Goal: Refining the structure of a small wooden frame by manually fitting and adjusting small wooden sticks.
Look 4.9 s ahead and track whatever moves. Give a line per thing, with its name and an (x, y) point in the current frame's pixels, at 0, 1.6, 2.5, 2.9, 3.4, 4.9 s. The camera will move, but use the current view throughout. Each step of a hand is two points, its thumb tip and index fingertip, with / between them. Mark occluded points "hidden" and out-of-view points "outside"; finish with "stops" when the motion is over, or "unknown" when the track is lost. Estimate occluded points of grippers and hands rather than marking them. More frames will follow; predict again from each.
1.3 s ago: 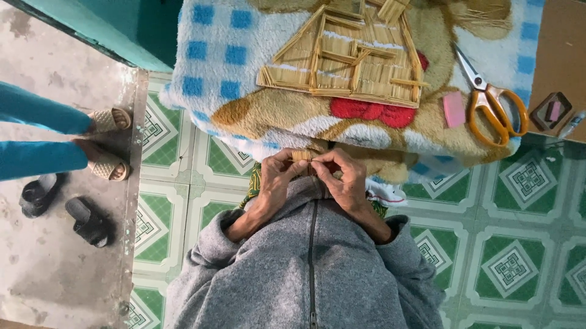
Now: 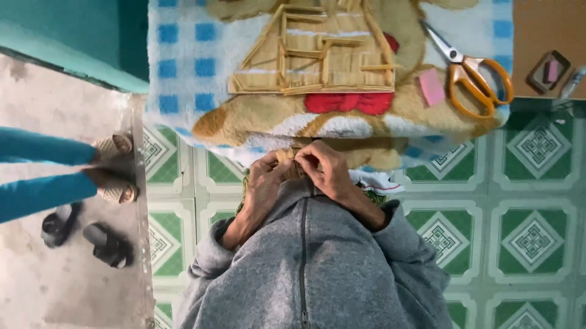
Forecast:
small woven wooden stick panel: (286, 157) (275, 158) (273, 159) (259, 170) (260, 170) (261, 163)
narrow wooden stick strip: (381, 67) (381, 67) (331, 136) (309, 166) (290, 178) (289, 166)
left hand: (294, 158)/(291, 157) (288, 158)/(283, 163) (280, 164)/(280, 167) (267, 176)/(268, 177) (267, 175)/(271, 174) (270, 169)/(270, 170)
right hand: (296, 154)/(299, 158) (286, 185)/(278, 147) (384, 66)/(379, 50) (322, 157)/(311, 152) (294, 179)/(289, 172) (283, 171)/(283, 159)

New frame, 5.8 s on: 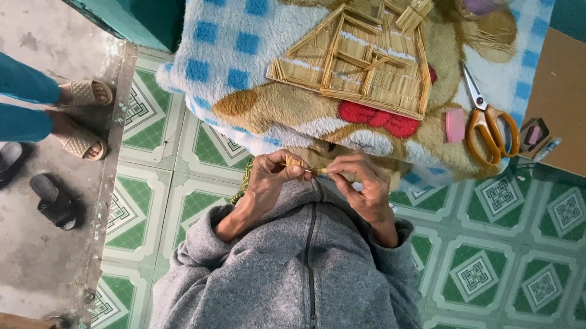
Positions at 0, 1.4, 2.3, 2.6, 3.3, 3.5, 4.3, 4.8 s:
small woven wooden stick panel: (295, 162) (295, 168) (264, 142) (261, 140) (301, 149) (298, 148) (302, 153) (302, 154)
narrow wooden stick strip: (325, 170) (323, 171) (292, 150) (285, 147) (328, 159) (326, 158) (332, 164) (329, 168)
left hand: (306, 166)/(306, 165) (304, 175)/(307, 171) (269, 145)/(272, 146) (265, 144)/(267, 144) (305, 152)/(307, 154) (304, 152)/(306, 153) (309, 158)/(310, 158) (308, 160)/(311, 160)
right hand: (330, 172)/(328, 167) (321, 172)/(320, 156) (295, 162)/(295, 166) (291, 159)/(294, 161) (374, 130)/(374, 128) (341, 164)/(343, 149) (326, 165)/(326, 159) (324, 171)/(325, 161)

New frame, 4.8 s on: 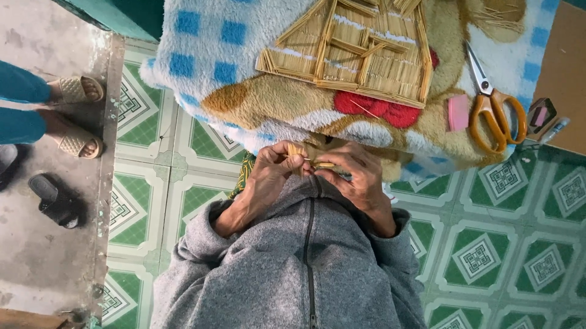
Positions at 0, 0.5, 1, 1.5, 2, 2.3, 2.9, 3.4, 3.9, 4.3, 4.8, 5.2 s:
small woven wooden stick panel: (296, 150) (295, 150) (296, 147) (296, 148) (296, 149) (294, 149) (301, 162) (299, 155) (295, 151) (307, 158) (301, 157) (294, 150)
narrow wooden stick strip: (324, 164) (323, 163) (323, 149) (325, 152) (326, 155) (324, 154) (326, 162) (330, 168) (343, 167) (346, 174) (360, 187) (356, 186)
left hand: (303, 156)/(306, 156) (301, 156)/(304, 155) (300, 150)/(304, 149) (300, 153)/(304, 152) (300, 154)/(303, 153) (300, 152)/(303, 153) (311, 168)/(313, 164) (307, 162)/(307, 162) (297, 156)/(296, 160) (306, 164)/(307, 170) (303, 162)/(302, 162) (297, 158)/(295, 157)
right hand: (319, 167)/(320, 157) (319, 164)/(317, 156) (320, 157)/(321, 155) (323, 158)/(324, 158) (330, 158)/(332, 157) (329, 159)/(330, 158) (320, 162)/(322, 159) (324, 171)/(325, 163) (338, 172)/(341, 163) (343, 178)/(344, 170) (371, 195)/(350, 179) (363, 190)/(353, 180)

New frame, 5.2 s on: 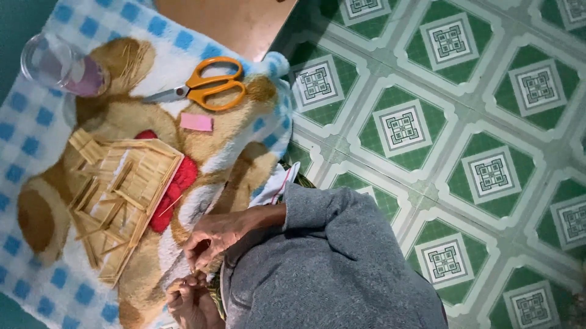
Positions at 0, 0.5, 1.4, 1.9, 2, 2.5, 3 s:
small woven wooden stick panel: (175, 288) (174, 280) (173, 289) outside outside outside outside
narrow wooden stick strip: (195, 270) (188, 265) (174, 283) (199, 276) (201, 273) (188, 267) hidden
left hand: (184, 286)/(184, 285) (179, 282)/(177, 278) (182, 284)/(184, 284) outside outside outside outside
right hand: (198, 267)/(193, 266) (196, 273)/(179, 268) (175, 290)/(168, 290) (197, 274)/(197, 272) (200, 270)/(199, 267) (194, 270)/(185, 265) (171, 287)/(166, 282)

